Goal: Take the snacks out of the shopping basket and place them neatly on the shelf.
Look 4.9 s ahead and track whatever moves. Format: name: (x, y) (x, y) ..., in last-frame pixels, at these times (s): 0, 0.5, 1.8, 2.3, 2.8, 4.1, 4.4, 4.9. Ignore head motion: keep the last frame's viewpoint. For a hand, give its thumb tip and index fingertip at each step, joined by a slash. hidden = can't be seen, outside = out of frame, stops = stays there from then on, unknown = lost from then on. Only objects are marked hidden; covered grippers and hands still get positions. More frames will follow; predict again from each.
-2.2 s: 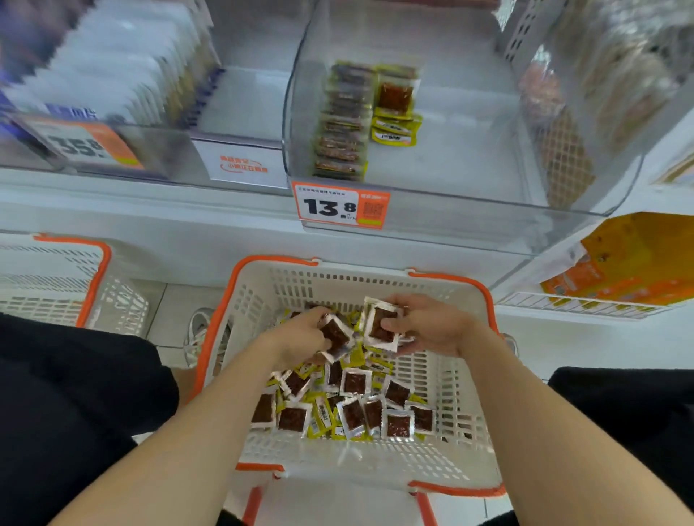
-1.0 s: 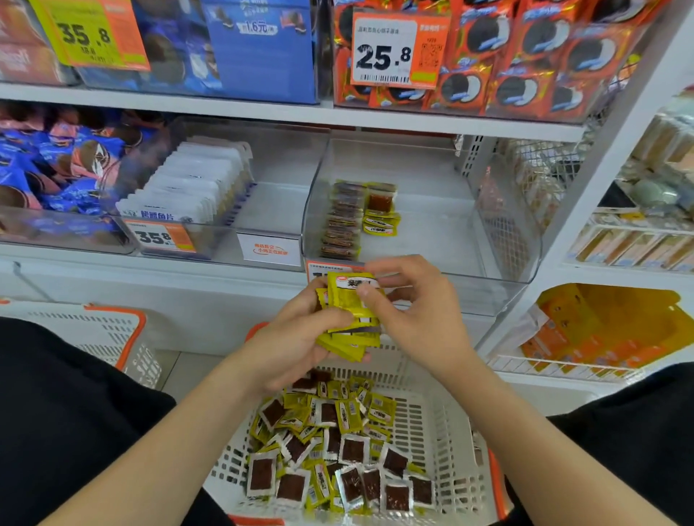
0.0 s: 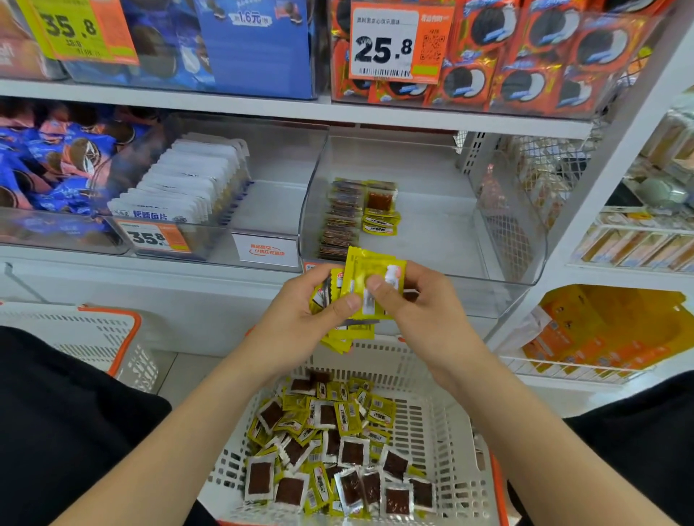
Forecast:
bunch of yellow snack packets: (360, 293) (352, 315) (360, 286) (382, 275) (350, 312) (373, 285) (370, 274) (360, 271)
left hand: (355, 295)/(361, 275) (351, 331)/(360, 293) (344, 288)/(351, 263) (359, 297)/(366, 252) (347, 302)/(354, 294) (345, 286)/(356, 263) (338, 287)/(337, 260) (365, 292)/(357, 246)
right hand: (375, 276)/(370, 274) (369, 308)/(364, 287) (383, 280)/(375, 264) (406, 259)/(399, 247) (380, 321)/(353, 302) (385, 286)/(373, 265) (386, 278)/(367, 266) (361, 303)/(383, 230)

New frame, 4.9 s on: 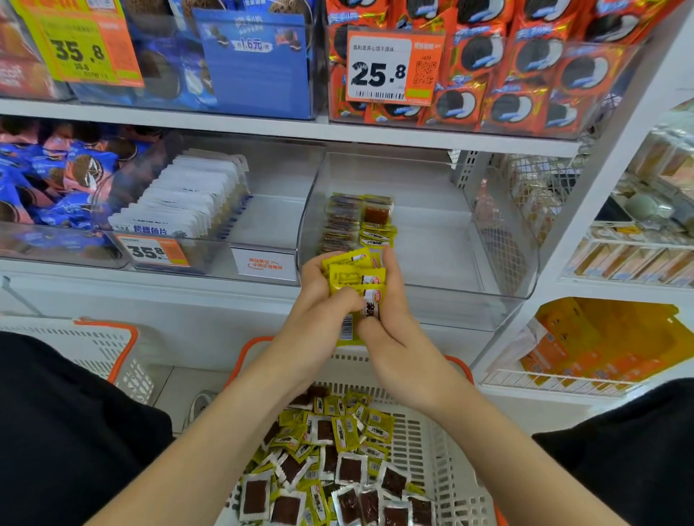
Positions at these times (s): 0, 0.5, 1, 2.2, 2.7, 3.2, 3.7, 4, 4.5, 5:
bunch of yellow snack packets: (357, 285) (372, 291) (390, 244) (389, 229) (376, 224) (380, 233) stops
left hand: (362, 306)/(354, 260) (384, 302)/(391, 291) (401, 227)/(420, 223) (358, 212)/(362, 193) (353, 241)/(371, 201) (365, 230)/(365, 208) (393, 259)/(386, 263) (326, 383)/(323, 385) (348, 484)/(350, 458) (353, 524)/(364, 456)
right hand: (358, 317)/(379, 245) (367, 334)/(372, 239) (397, 257)/(392, 199) (384, 238)/(412, 217) (374, 237)/(378, 217) (386, 232)/(388, 231) (420, 239)/(404, 237) (377, 390)/(371, 394) (407, 473)/(400, 446) (396, 521)/(396, 469)

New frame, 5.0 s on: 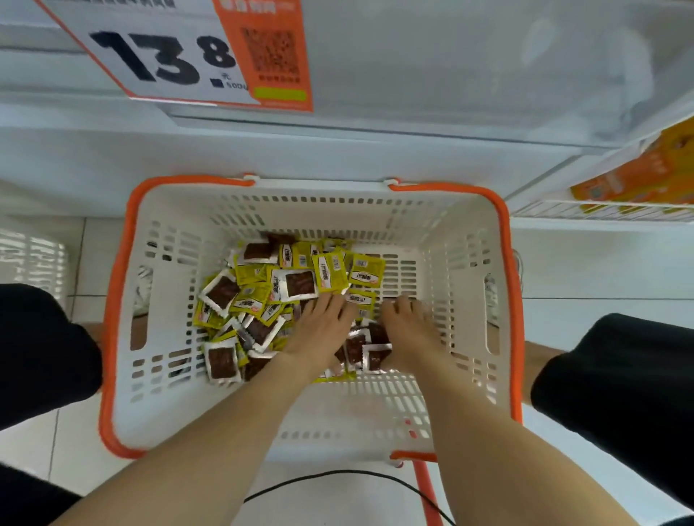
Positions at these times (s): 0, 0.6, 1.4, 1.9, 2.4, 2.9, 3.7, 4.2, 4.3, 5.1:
bunch of yellow snack packets: (363, 347) (351, 334) (362, 348) (366, 348) (368, 321) (346, 279) (211, 254) (235, 224) (231, 235) (276, 260)
left hand: (337, 372)/(348, 308) (325, 354)/(331, 314) (344, 362)/(339, 306) (332, 359)/(333, 300) (345, 326)/(346, 303) (318, 273)/(335, 264) (169, 235)/(258, 234) (210, 166)/(252, 179) (221, 178)/(269, 199) (221, 176)/(272, 196)
right hand: (384, 367)/(386, 317) (371, 330)/(367, 303) (410, 359)/(398, 319) (405, 361)/(395, 323) (390, 334)/(384, 322) (361, 286)/(357, 264) (279, 256)/(204, 220) (301, 261)/(278, 253) (322, 260)/(264, 262) (305, 264)/(304, 197)

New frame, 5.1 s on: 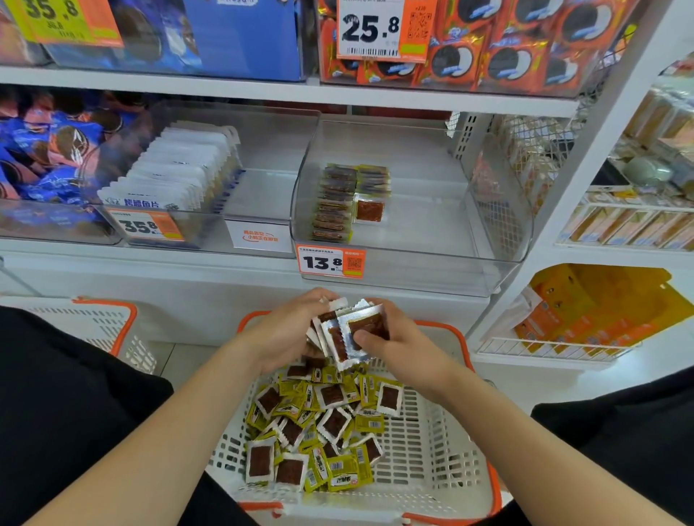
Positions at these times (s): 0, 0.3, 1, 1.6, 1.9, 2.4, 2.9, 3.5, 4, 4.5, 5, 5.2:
bunch of yellow snack packets: (347, 331) (353, 315) (365, 261) (371, 262) (374, 261) (379, 259) (373, 258) (366, 281) (368, 269) (378, 255) (374, 255) (367, 260)
left hand: (330, 299)/(344, 309) (343, 248)/(356, 265) (372, 266)/(386, 239) (365, 268)/(377, 252) (375, 271)/(382, 247) (372, 284)/(378, 238) (379, 269)/(385, 241) (370, 258)/(384, 257) (387, 287)/(380, 232) (359, 268)/(376, 223) (362, 266)/(373, 237) (360, 270)/(373, 240)
right hand: (359, 332)/(358, 308) (340, 330)/(340, 294) (378, 253)/(383, 237) (400, 244)/(413, 201) (397, 246)/(412, 210) (407, 237)/(410, 224) (400, 241)/(384, 238) (398, 262)/(372, 247) (391, 253)/(380, 233) (407, 245)/(403, 223) (402, 250)/(392, 230) (390, 262)/(382, 242)

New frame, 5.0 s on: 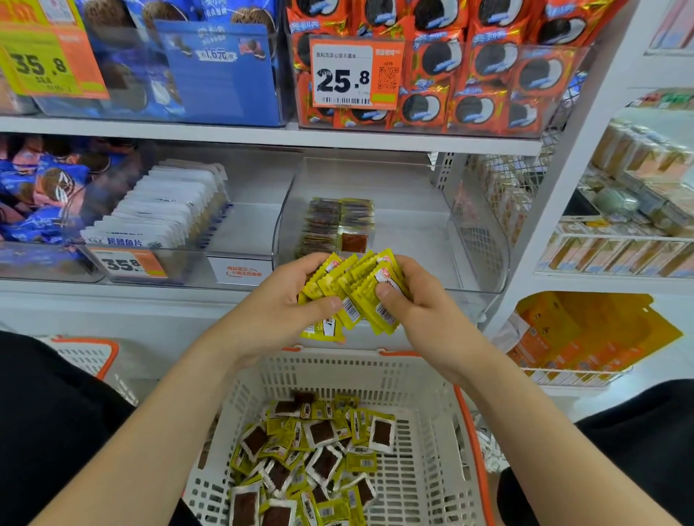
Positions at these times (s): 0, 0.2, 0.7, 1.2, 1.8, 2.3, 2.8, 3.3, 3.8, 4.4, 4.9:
bunch of yellow snack packets: (354, 291) (347, 296) (370, 273) (357, 257) (349, 243) (372, 249) (349, 245) (357, 244) stops
left hand: (341, 302)/(352, 273) (340, 306)/(352, 275) (303, 276)/(319, 247) (354, 267)/(360, 223) (351, 224)/(365, 227) (340, 257)/(337, 244) (345, 272)/(333, 234) (318, 250)/(324, 242) (312, 257)/(322, 263) (318, 256)/(325, 260) (317, 245)/(326, 242)
right hand: (381, 285)/(371, 265) (370, 297)/(362, 277) (391, 269)/(377, 256) (364, 251)/(355, 226) (370, 263)/(344, 215) (370, 262)/(382, 243) (347, 255)/(375, 213) (354, 247)/(368, 248) (362, 247)/(366, 249) (353, 248)/(364, 253) (353, 244)/(366, 251)

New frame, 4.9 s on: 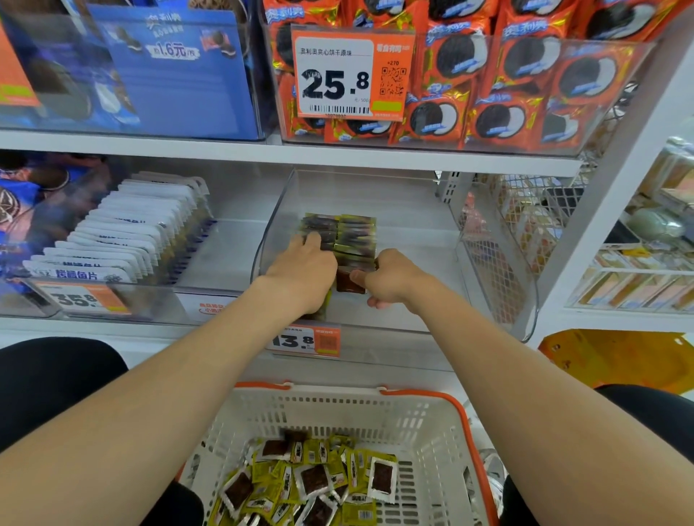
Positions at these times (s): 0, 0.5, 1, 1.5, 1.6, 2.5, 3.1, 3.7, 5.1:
bunch of yellow snack packets: (352, 272) (352, 274) (351, 272) (347, 271) (346, 270) (336, 272) (349, 271) (352, 268) (348, 287)
left hand: (308, 276)/(318, 270) (297, 268)/(318, 267) (301, 261)/(324, 260) (305, 274)/(348, 266) (309, 274)/(348, 268) (313, 270)/(333, 273) (325, 282)/(316, 270) (294, 271)/(319, 250) (335, 385)/(302, 400)
right hand: (350, 272)/(365, 279) (351, 271)/(367, 274) (355, 280)/(368, 251) (355, 276)/(355, 274) (356, 276)/(353, 266) (333, 288)/(337, 289) (329, 279)/(333, 278) (341, 286)/(370, 259) (360, 371)/(355, 388)

